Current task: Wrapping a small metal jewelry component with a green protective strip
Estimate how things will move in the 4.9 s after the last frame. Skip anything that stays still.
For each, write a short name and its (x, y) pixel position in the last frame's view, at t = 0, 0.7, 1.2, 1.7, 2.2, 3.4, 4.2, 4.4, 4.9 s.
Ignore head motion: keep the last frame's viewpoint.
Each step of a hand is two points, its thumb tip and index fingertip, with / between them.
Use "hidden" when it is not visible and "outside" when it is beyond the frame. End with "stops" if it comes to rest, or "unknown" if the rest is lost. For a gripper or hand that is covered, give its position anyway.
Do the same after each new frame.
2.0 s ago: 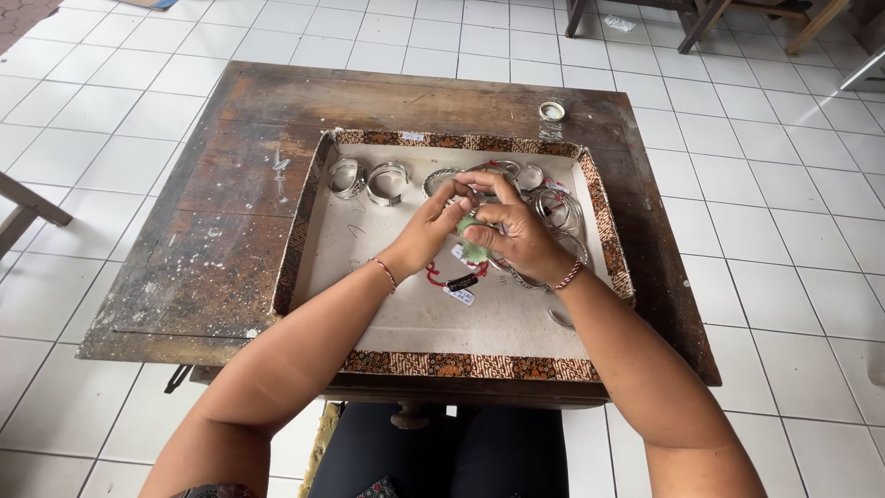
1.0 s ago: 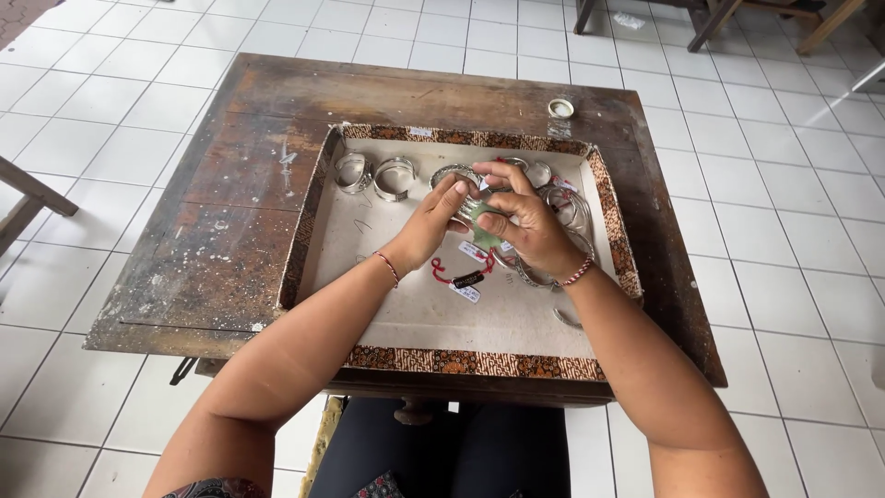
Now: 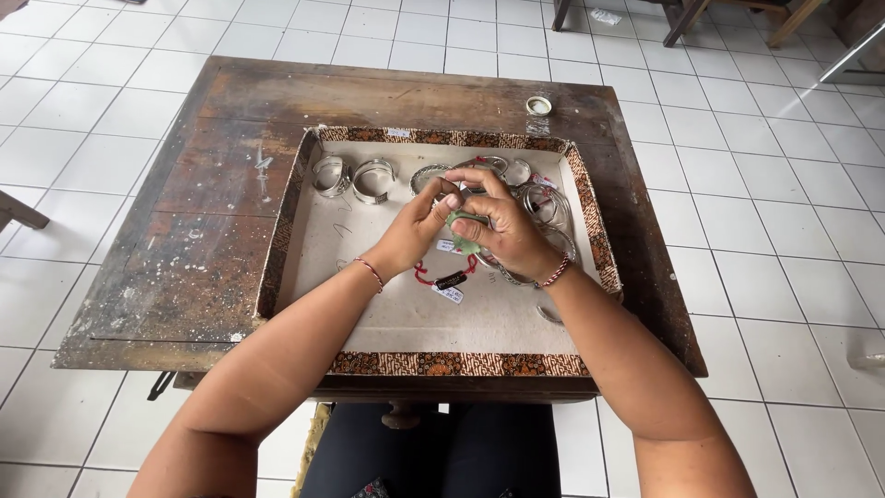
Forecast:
left hand: (456, 198)/(463, 196) (462, 203)/(468, 206) (458, 199)/(462, 204) (450, 186)/(454, 178) (438, 182)/(456, 189) (440, 188)/(448, 197) (459, 202)/(460, 206) (431, 182)/(451, 197) (427, 177)/(444, 198)

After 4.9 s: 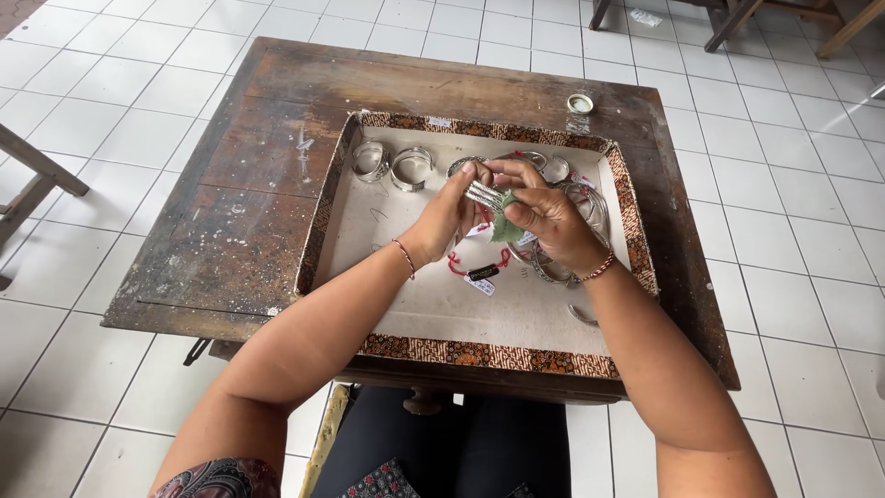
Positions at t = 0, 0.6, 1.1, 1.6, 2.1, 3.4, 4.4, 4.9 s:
left hand: (469, 164)/(484, 186) (480, 171)/(493, 186) (472, 171)/(484, 187) (476, 180)/(483, 195) (473, 177)/(483, 190) (484, 186)/(495, 195) (489, 191)/(494, 197) (489, 181)/(497, 193)
right hand: (502, 207)/(504, 224) (507, 205)/(493, 216) (504, 203)/(502, 218) (503, 208)/(508, 223) (507, 205)/(504, 225) (493, 213)/(492, 227) (492, 216)/(493, 230) (499, 207)/(482, 218)

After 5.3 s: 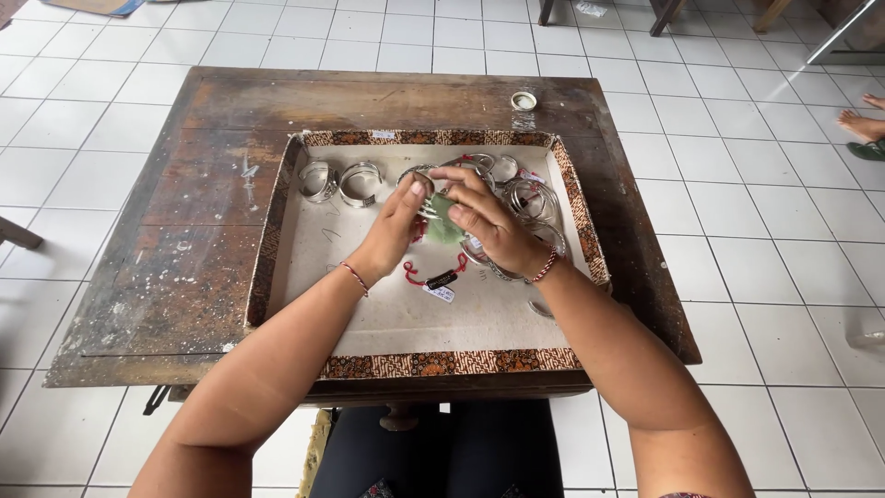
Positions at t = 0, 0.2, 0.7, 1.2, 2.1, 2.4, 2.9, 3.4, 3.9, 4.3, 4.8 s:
small green cloth: (444, 221) (444, 214) (435, 225) (437, 228) (432, 229) (441, 229) (438, 246) (445, 246) (436, 247) (433, 245) (440, 249)
left hand: (421, 185)/(433, 197) (422, 185)/(433, 194) (416, 183)/(435, 191) (413, 182)/(434, 190) (416, 179)/(431, 196) (440, 196)/(445, 202) (435, 197)/(438, 201) (447, 202)/(447, 203) (430, 199)/(428, 212) (425, 195)/(420, 177) (442, 197)/(445, 202)
right hand: (452, 207)/(433, 202) (446, 206)/(454, 176) (447, 212)/(459, 223) (447, 212)/(460, 230) (440, 217)/(446, 233) (435, 219)/(439, 221) (436, 224)/(448, 232) (439, 223)/(447, 233) (439, 231)/(448, 236) (435, 222)/(444, 233) (434, 222)/(437, 234)

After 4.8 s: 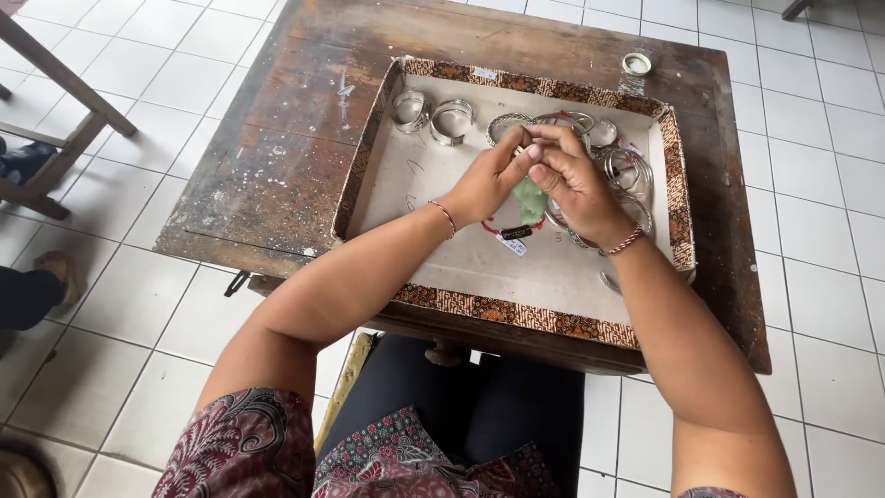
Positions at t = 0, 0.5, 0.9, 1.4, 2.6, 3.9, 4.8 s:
silver ribbed cuff bracelet: (527, 158) (530, 163) (535, 141) (527, 137) (526, 125) (528, 133) (526, 138)
small green cloth: (530, 198) (527, 195) (528, 175) (520, 172) (536, 155) (537, 167) (539, 170)
left hand: (541, 146)/(539, 153) (526, 140)/(527, 140) (531, 140)/(544, 131) (525, 133)/(536, 121) (528, 131)/(533, 110) (530, 134)/(539, 119) (532, 139)/(545, 131)
right hand: (532, 168)/(528, 183) (529, 181)/(545, 195) (535, 172)/(541, 184) (533, 174)/(535, 181) (565, 153)/(550, 151) (557, 153)/(552, 169) (551, 159)/(554, 174)

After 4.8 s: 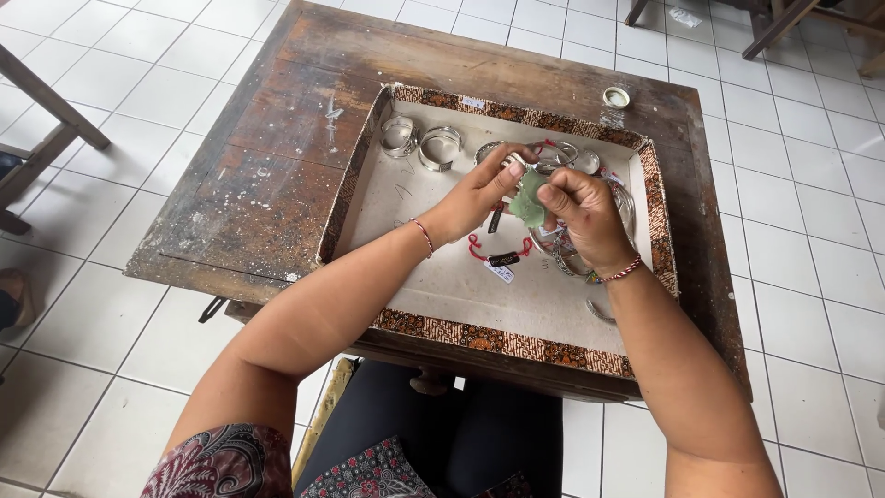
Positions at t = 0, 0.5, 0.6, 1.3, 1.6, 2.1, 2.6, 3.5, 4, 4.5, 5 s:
left hand: (522, 168)/(534, 160) (508, 160)/(520, 154) (509, 158)/(523, 155) (522, 168)/(530, 164) (512, 158)/(522, 165) (501, 146)/(521, 155) (503, 145)/(523, 152) (513, 154)/(526, 159) (522, 164)/(527, 159) (524, 165)/(534, 160) (517, 158)/(528, 152)

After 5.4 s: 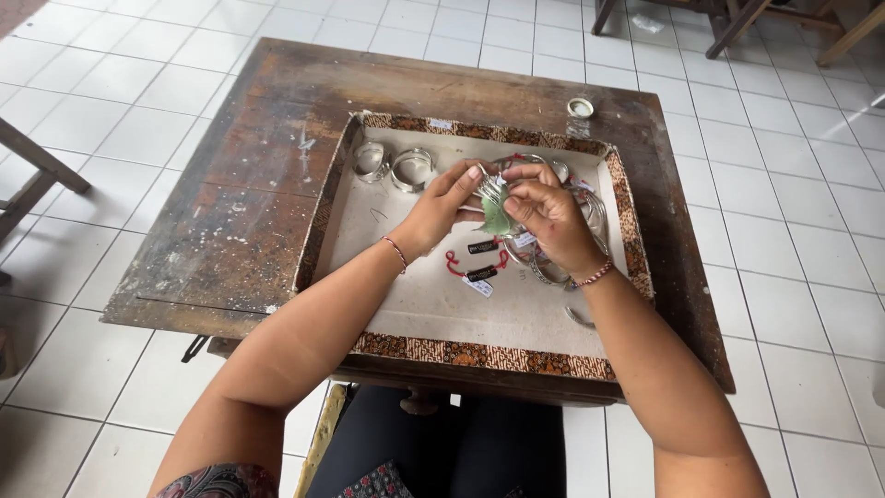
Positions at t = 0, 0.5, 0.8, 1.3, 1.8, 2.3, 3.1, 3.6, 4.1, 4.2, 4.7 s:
left hand: (476, 167)/(491, 167) (481, 173)/(487, 168) (499, 194)/(495, 174) (490, 181)/(493, 171) (490, 178)/(495, 167) (502, 184)/(503, 166) (490, 175)/(497, 166) (499, 188)/(504, 178) (500, 191)/(499, 172) (489, 182)/(491, 170) (482, 179)/(487, 173)

